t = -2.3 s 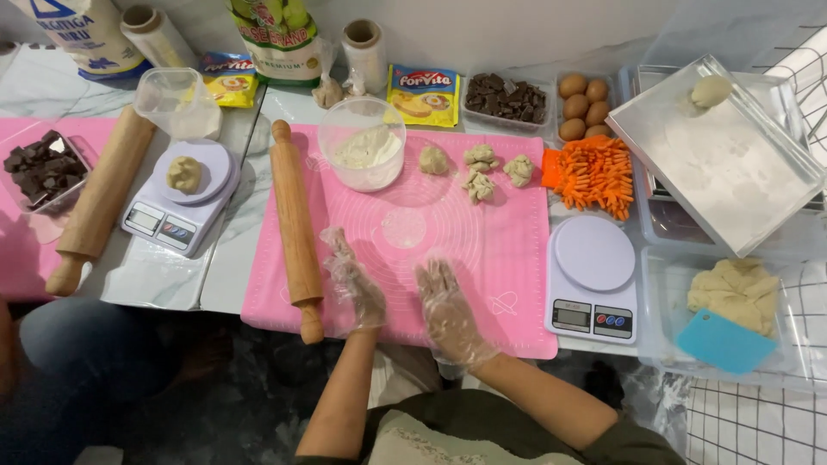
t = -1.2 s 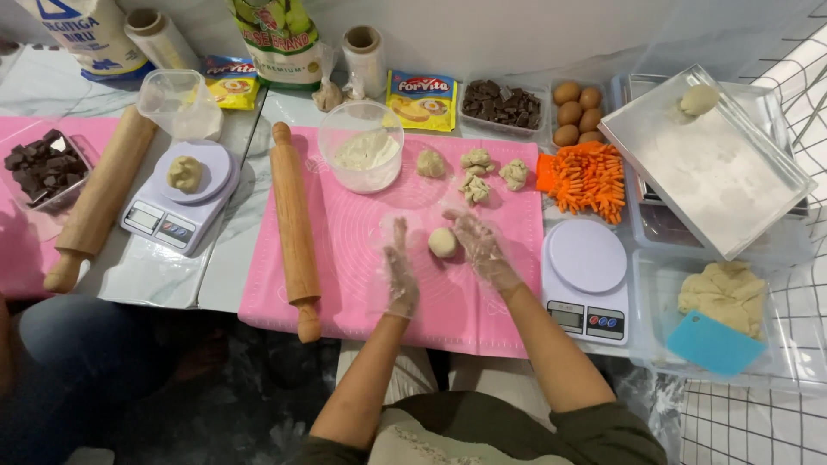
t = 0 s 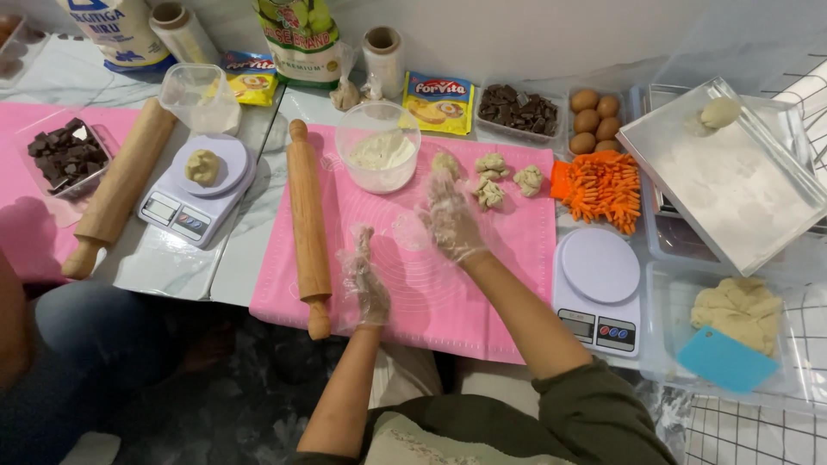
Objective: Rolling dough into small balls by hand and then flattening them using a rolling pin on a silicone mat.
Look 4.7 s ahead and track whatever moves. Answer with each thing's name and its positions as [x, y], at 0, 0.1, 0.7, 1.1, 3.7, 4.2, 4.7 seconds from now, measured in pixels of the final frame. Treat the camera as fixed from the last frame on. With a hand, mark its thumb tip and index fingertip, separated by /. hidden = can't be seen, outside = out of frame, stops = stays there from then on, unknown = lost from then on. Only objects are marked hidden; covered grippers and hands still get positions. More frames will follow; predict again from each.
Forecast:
smooth dough ball: hidden hidden hidden [453, 242] [467, 251] [468, 253] [553, 189]
left hand: [361, 270]/[352, 257] [362, 267]/[356, 252] [353, 262]/[359, 231] [373, 259]/[353, 233] [407, 254]/[411, 223] [374, 245]/[364, 220] [372, 268]/[386, 230]
right hand: [422, 222]/[433, 188] [426, 246]/[435, 214] [464, 180]/[435, 178] [446, 252]/[454, 224] [511, 235]/[509, 217] [454, 281]/[461, 244] [532, 197]/[543, 159]

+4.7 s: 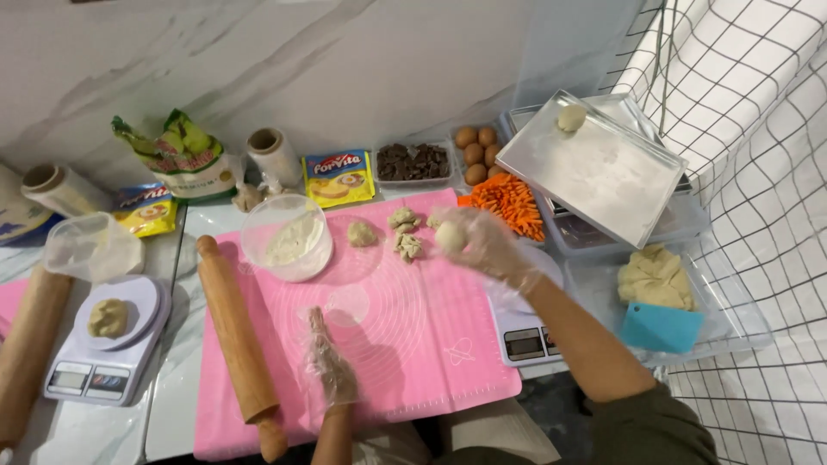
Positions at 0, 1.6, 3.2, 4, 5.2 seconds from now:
smooth dough ball: [451, 236] [554, 141] [557, 148] stops
lumpy dough piece: [437, 218] [437, 218] [437, 218] [461, 205] [388, 306]
left hand: [316, 361]/[320, 318] [316, 350]/[324, 328] [316, 339]/[323, 314] [330, 340]/[324, 315] [318, 345]/[300, 328]
right hand: [436, 248]/[433, 212] [552, 141]/[559, 132] [504, 154]/[510, 163] [462, 192]/[454, 197] [395, 282]/[396, 280]

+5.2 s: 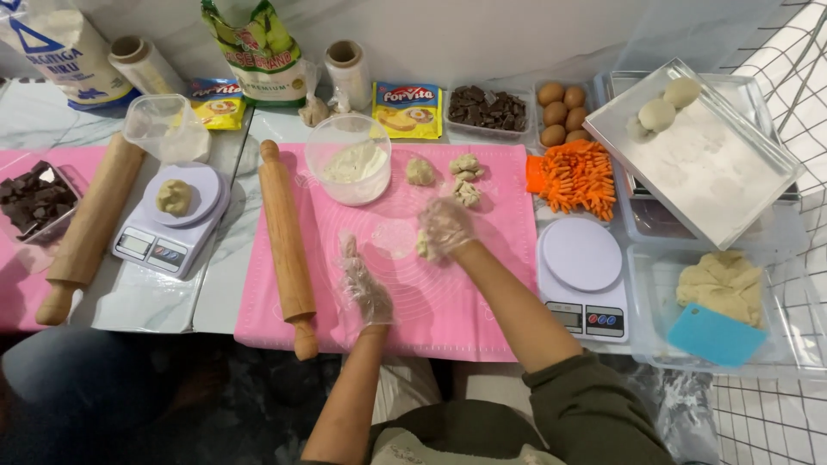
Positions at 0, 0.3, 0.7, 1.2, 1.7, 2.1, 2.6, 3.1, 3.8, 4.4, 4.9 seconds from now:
lumpy dough piece: [429, 244] hidden hidden hidden hidden [413, 250] [397, 241] [383, 233] [401, 232] [406, 251] hidden
left hand: [362, 260]/[348, 240] [362, 261]/[353, 239] [376, 262]/[369, 247] [374, 252]/[368, 253] [362, 244]/[358, 260] [397, 219]/[413, 229] [413, 225]/[407, 235] [405, 227]/[384, 231] [422, 224]/[417, 231] [370, 208]/[422, 238] [359, 228]/[382, 222]
right hand: [442, 222]/[444, 220] [409, 262]/[419, 260] [435, 230]/[444, 238] [400, 252]/[417, 229] [407, 239]/[408, 230] [411, 250]/[404, 236] [435, 237]/[432, 222] [455, 189]/[454, 183] [446, 216]/[448, 215] [403, 231]/[408, 227] [404, 228]/[411, 223]

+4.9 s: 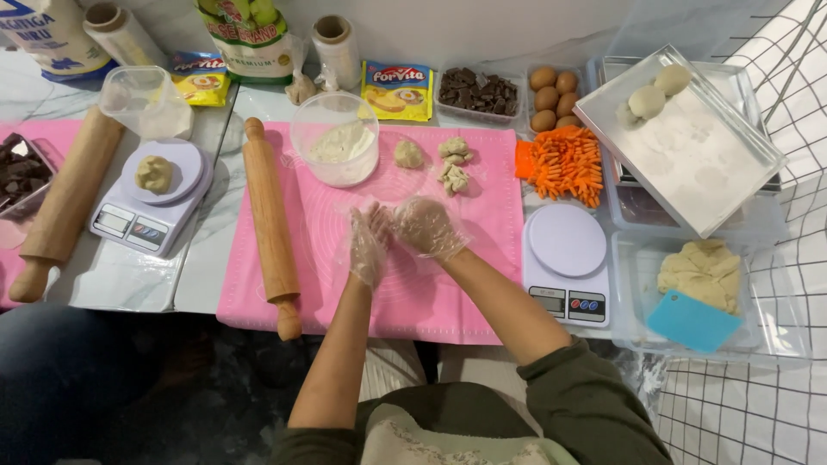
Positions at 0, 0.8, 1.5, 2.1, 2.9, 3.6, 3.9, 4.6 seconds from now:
lumpy dough piece: hidden hidden hidden hidden [425, 227] [439, 213] [431, 210] hidden
left hand: [347, 209]/[371, 204] [380, 222]/[375, 205] [358, 220]/[377, 209] [359, 219]/[376, 212] [346, 222]/[356, 207] [350, 224]/[356, 205] [351, 222]/[359, 205] [375, 226]/[367, 211]
right hand: [392, 210]/[400, 205] [401, 229]/[410, 231] [388, 235]/[407, 234] [393, 224]/[406, 238] [437, 203]/[432, 207] [430, 208]/[430, 200] [421, 199]/[427, 197] [400, 250]/[406, 246]

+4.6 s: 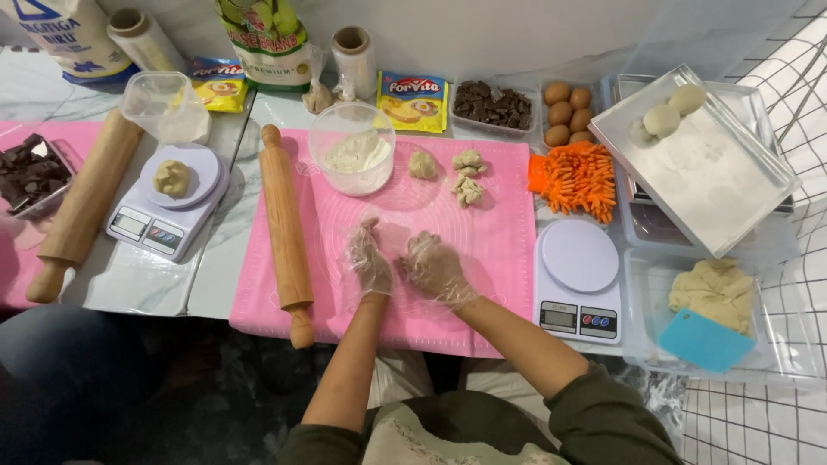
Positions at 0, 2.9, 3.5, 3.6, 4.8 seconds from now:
left hand: [385, 234]/[377, 219] [353, 240]/[349, 215] stops
right hand: [410, 259]/[416, 255] [384, 237]/[389, 205] [389, 257]/[395, 214] [406, 252]/[418, 210] [421, 246]/[428, 244]

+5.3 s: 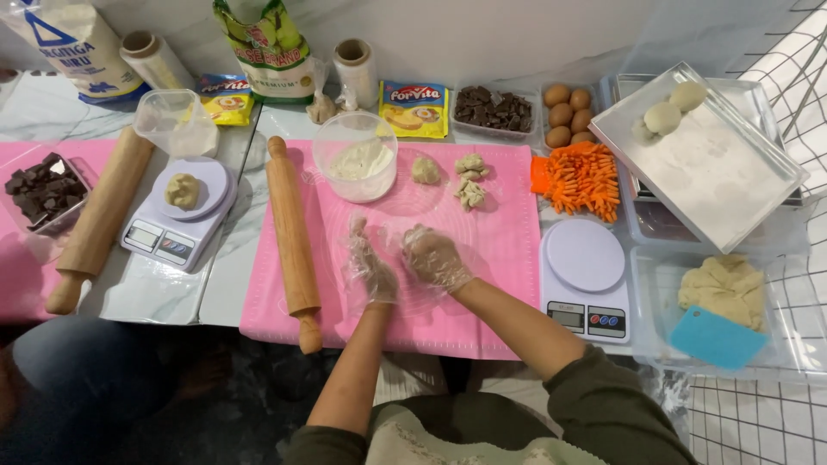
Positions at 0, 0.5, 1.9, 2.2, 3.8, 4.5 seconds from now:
left hand: [367, 243]/[350, 225] [342, 251]/[344, 227] [349, 257]/[341, 246] [352, 247]/[347, 241] [396, 232]/[400, 219] [395, 237]/[430, 236]
right hand: [405, 252]/[411, 250] [427, 220]/[428, 221] [431, 199]/[433, 199] [505, 171]/[465, 164] [450, 228]/[434, 211] [414, 233]/[411, 238]

